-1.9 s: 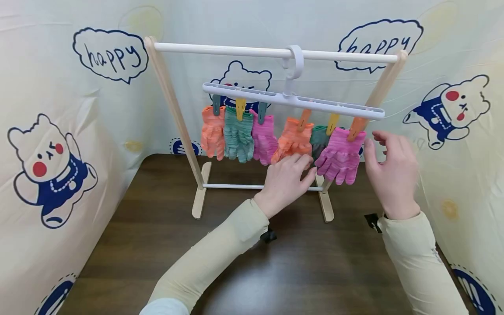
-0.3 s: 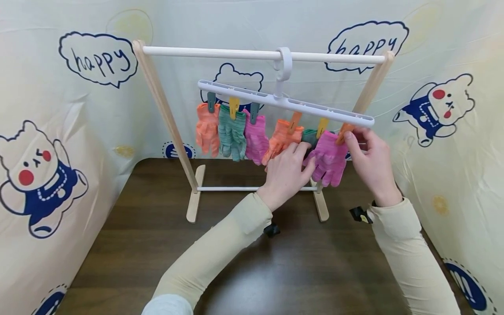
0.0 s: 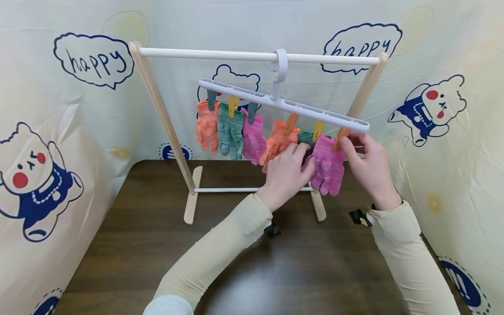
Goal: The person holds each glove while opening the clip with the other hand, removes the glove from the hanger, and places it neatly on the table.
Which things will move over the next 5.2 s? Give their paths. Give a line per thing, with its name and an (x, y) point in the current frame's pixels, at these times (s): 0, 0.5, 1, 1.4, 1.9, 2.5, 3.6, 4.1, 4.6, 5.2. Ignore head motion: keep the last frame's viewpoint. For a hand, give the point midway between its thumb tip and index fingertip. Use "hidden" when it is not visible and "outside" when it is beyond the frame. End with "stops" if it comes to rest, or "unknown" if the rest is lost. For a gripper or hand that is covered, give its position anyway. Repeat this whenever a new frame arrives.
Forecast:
pink glove: (327, 164) (331, 171) (331, 174) (330, 177) (329, 180) (330, 185) (324, 186) (323, 187) (324, 189) (316, 190)
left hand: (305, 154) (311, 160) (312, 159) (311, 160) (311, 163) (311, 168) (303, 172) (302, 174) (301, 175) (298, 177)

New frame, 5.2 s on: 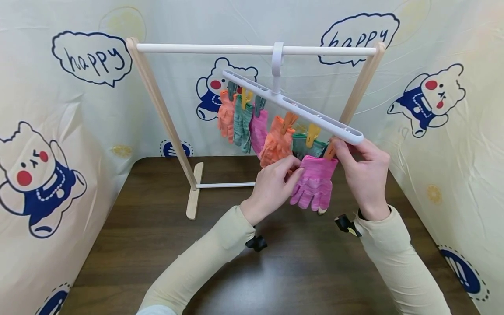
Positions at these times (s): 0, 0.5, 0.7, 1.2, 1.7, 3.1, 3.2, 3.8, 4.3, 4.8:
pink glove: (314, 183) (311, 185) (310, 185) (308, 187) (305, 188) (280, 194) (278, 194) (263, 191) (248, 191) (235, 190)
left hand: (296, 170) (293, 172) (292, 173) (290, 176) (287, 178) (264, 184) (262, 184) (248, 182) (232, 183) (219, 183)
right hand: (328, 135) (330, 137) (330, 136) (329, 138) (329, 144) (326, 167) (326, 168) (330, 171) stops

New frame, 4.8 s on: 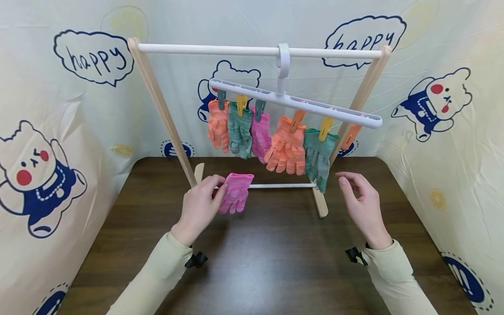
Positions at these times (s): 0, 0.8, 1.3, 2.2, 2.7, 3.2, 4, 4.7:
pink glove: (235, 192) (214, 193) (200, 190) (175, 188) (167, 188) (163, 191) (150, 217) (148, 219)
left hand: (220, 186) (196, 187) (180, 184) (154, 182) (146, 184) (145, 189) (151, 215) (151, 224)
right hand: (333, 177) (333, 180) (331, 180) (329, 182) (328, 183) stops

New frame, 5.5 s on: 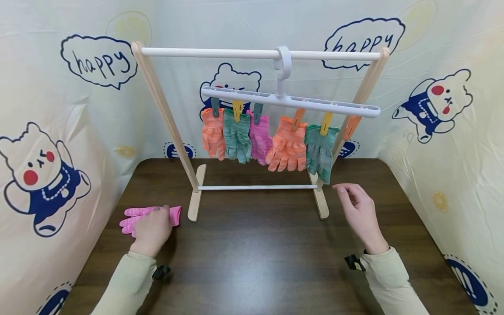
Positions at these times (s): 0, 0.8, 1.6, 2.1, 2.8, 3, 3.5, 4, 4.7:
left hand: (159, 219) (181, 202) (208, 192) (224, 185) (247, 173) (253, 170) (270, 165) (281, 160) (297, 152)
right hand: (330, 187) (330, 182) (331, 168) (330, 160) (327, 150) (327, 144) (327, 132) (325, 123) (319, 118)

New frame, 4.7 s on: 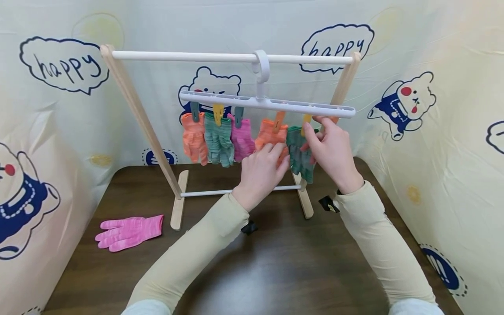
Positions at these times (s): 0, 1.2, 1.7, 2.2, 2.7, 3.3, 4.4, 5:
left hand: (279, 154) (279, 150) (276, 147) (274, 147) (273, 145) (273, 147) stops

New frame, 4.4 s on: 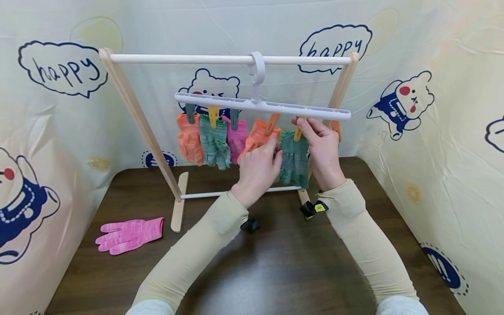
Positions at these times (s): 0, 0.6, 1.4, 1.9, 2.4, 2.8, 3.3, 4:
green glove: (294, 158) (293, 159) (292, 174) (292, 177) (290, 184) (288, 195) (288, 200) (290, 216)
left hand: (273, 150) (272, 152) (274, 167) (274, 171) (273, 177) (272, 183) (272, 189) (276, 206)
right hand: (291, 117) (290, 116) (289, 118) (292, 119) (289, 127) (282, 142) (280, 152) (283, 156)

